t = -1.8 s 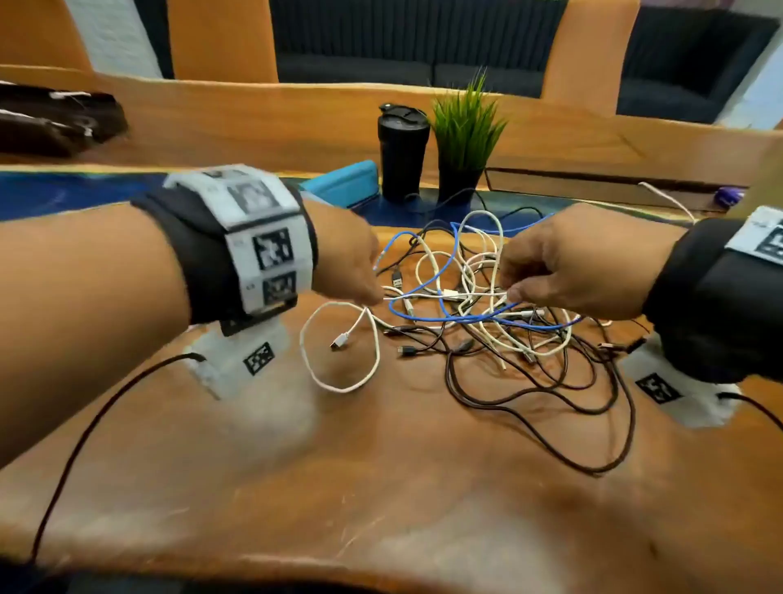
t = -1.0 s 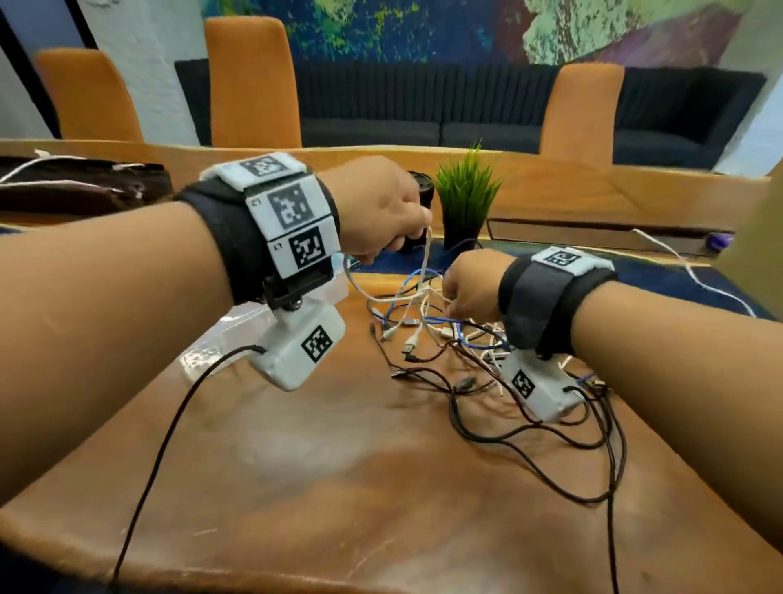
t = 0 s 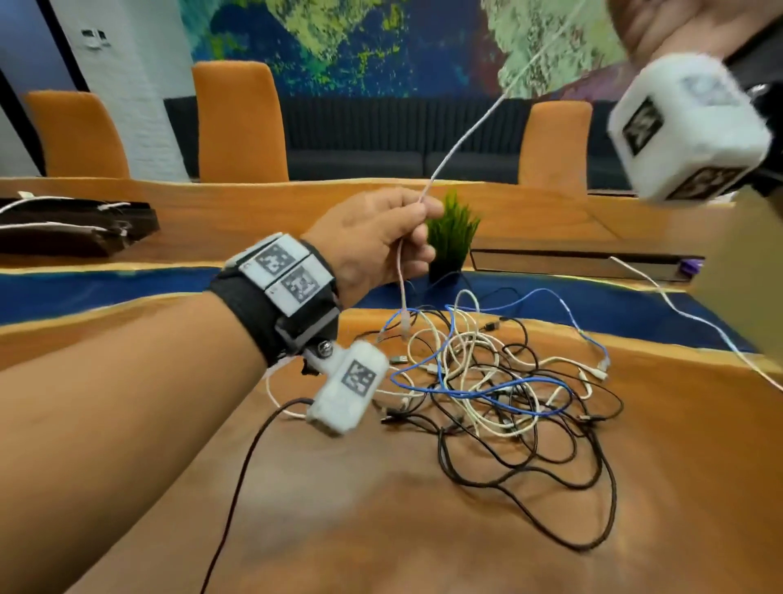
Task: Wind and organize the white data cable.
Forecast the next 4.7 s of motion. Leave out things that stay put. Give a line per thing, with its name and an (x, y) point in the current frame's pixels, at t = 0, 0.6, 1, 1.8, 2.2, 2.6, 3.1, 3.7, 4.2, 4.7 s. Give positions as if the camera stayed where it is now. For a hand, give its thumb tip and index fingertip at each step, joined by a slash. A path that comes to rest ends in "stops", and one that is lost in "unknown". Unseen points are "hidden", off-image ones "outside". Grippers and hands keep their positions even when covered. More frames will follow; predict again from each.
short white USB cable: (471, 129) (426, 222) (404, 210) (417, 267) (436, 283) (420, 237) (440, 221) (460, 248) (472, 255) (471, 260)
left hand: (421, 210)/(438, 216) (410, 232)/(419, 244) (372, 210)/(387, 212) (411, 241)/(434, 246) (430, 285)/(447, 294) (394, 236)/(409, 241) (408, 220)/(421, 219) (438, 252)/(450, 254) (453, 257)/(466, 263) (453, 258)/(467, 262)

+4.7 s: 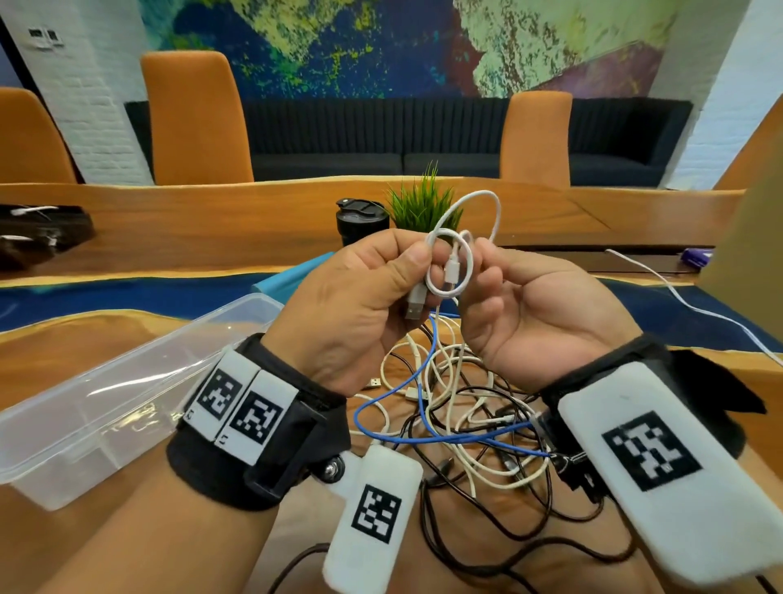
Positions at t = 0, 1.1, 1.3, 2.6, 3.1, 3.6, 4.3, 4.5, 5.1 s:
short white USB cable: (455, 251) (386, 231) (421, 241) (444, 246) (427, 253) (427, 273) (451, 298) (440, 301) (439, 308)
left hand: (430, 249)/(450, 254) (359, 221)/(381, 224) (387, 234)/(410, 238) (405, 229)/(424, 240) (397, 246)/(419, 253) (410, 258)/(425, 269) (433, 274)/(446, 258) (439, 294)/(434, 283) (443, 289)/(457, 254)
right hand: (475, 243)/(455, 245) (480, 284)/(465, 292) (489, 264)/(478, 270) (445, 281)/(443, 262) (424, 301)/(427, 307) (440, 279)/(447, 278) (478, 279)/(477, 289) (454, 269)/(447, 283) (442, 280)/(442, 292)

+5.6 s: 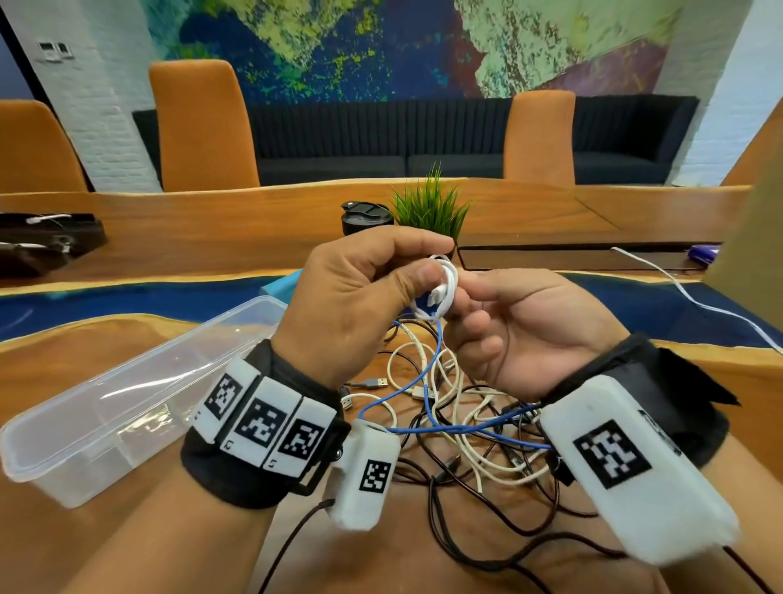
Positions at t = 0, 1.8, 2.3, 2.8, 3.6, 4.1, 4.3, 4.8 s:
short white USB cable: (438, 289) hidden hidden hidden (554, 343) stops
long off-white USB cable: (450, 398) (450, 398) (450, 398) (440, 365) hidden hidden hidden hidden

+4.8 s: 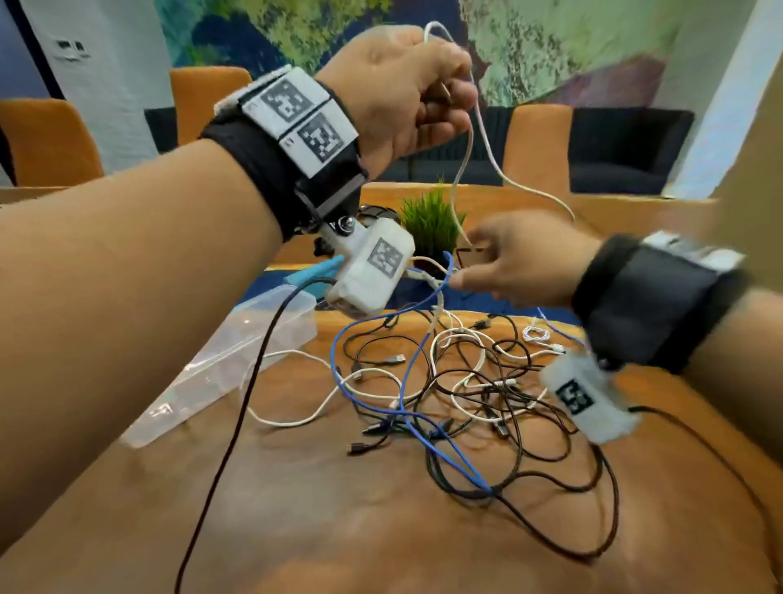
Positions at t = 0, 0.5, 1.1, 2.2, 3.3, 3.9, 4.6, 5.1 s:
long off-white USB cable: hidden (417, 245) (450, 241) (428, 183) (394, 206) (388, 178) (402, 213) (412, 211)
blue network cable: (398, 374) (398, 374) (419, 387) stops

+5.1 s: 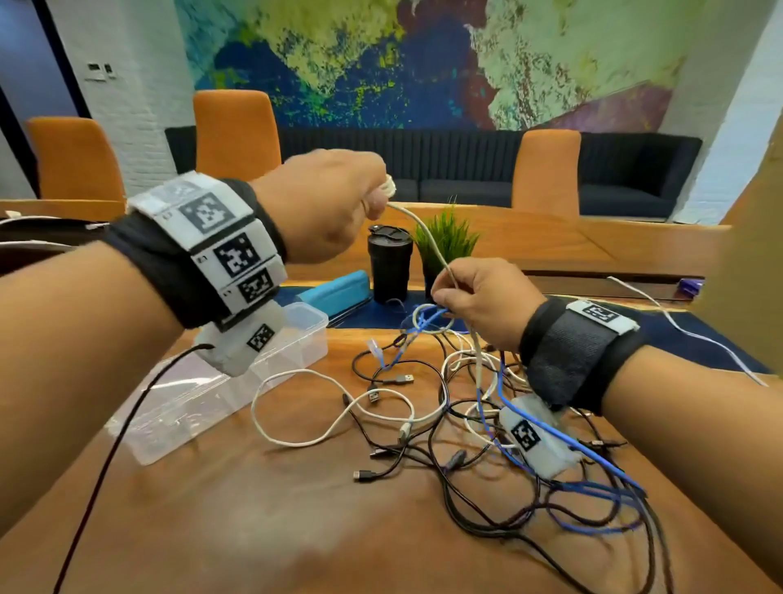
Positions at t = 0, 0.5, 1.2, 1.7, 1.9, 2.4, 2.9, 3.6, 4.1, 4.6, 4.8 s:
long off-white USB cable: (426, 233) (431, 239) (444, 268) (457, 273) (457, 272) (432, 286) (449, 292) (446, 293) (444, 289) (452, 288) (429, 288)
blue network cable: (514, 410) (494, 417) (474, 411) (468, 429) (445, 430) (447, 402) (462, 415) (461, 427) (466, 432) stops
left hand: (376, 192)/(377, 206) (376, 198)/(369, 211) (389, 219)/(379, 233) (412, 217)/(415, 247) (408, 208)/(418, 237) (386, 272)/(396, 294) (426, 271)/(427, 298) (429, 269)/(427, 291) (427, 266)/(420, 283) (427, 278)/(420, 295) (404, 283)/(397, 304)
right hand: (435, 291)/(435, 298) (430, 286)/(436, 307) (457, 307)/(484, 336) (445, 337)/(454, 350) (433, 356)/(441, 361) (453, 309)/(463, 324) (459, 295)/(452, 296) (453, 267)/(461, 281) (457, 269)/(475, 280) (505, 266)/(507, 274) (532, 273)/(526, 287)

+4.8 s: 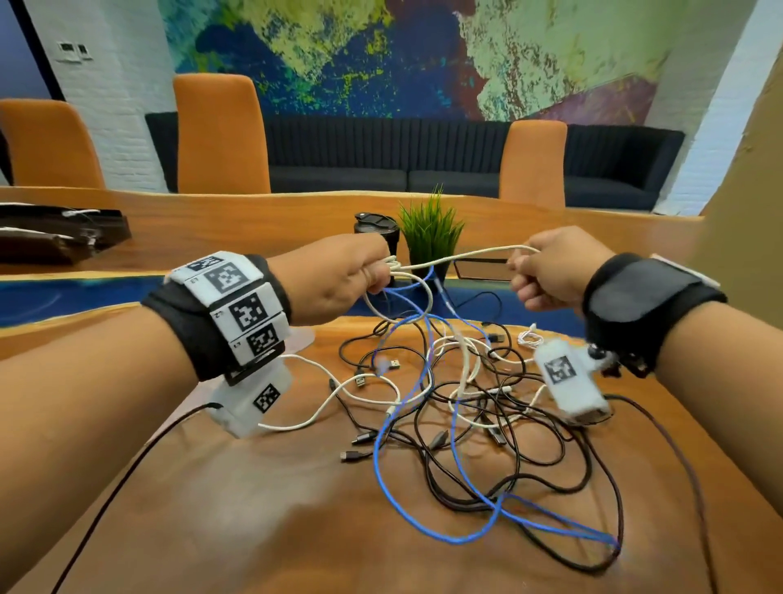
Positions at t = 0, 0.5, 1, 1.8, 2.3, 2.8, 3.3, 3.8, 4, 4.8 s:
long off-white USB cable: (414, 272) (440, 247) (426, 245) (423, 166) (405, 202) (407, 184) (442, 238) (442, 272) (404, 240) (390, 221)
blue network cable: (434, 410) (434, 410) (434, 410) (540, 335) (386, 402) stops
left hand: (388, 267)/(381, 287) (404, 206)/(407, 236) (380, 207)/(386, 235) (351, 125)/(363, 164) (357, 171)/(358, 201) (380, 166)/(381, 174) (439, 252)/(423, 266) (441, 273)/(449, 307) (385, 205)/(394, 218) (355, 195)/(378, 215)
right hand: (514, 258)/(508, 272) (501, 252)/(483, 233) (461, 271)/(461, 260) (456, 338)/(450, 356) (491, 302)/(465, 280) (490, 170)/(474, 179) (469, 277)/(467, 291) (462, 194)/(462, 207) (479, 284)/(460, 288) (464, 260)/(465, 259)

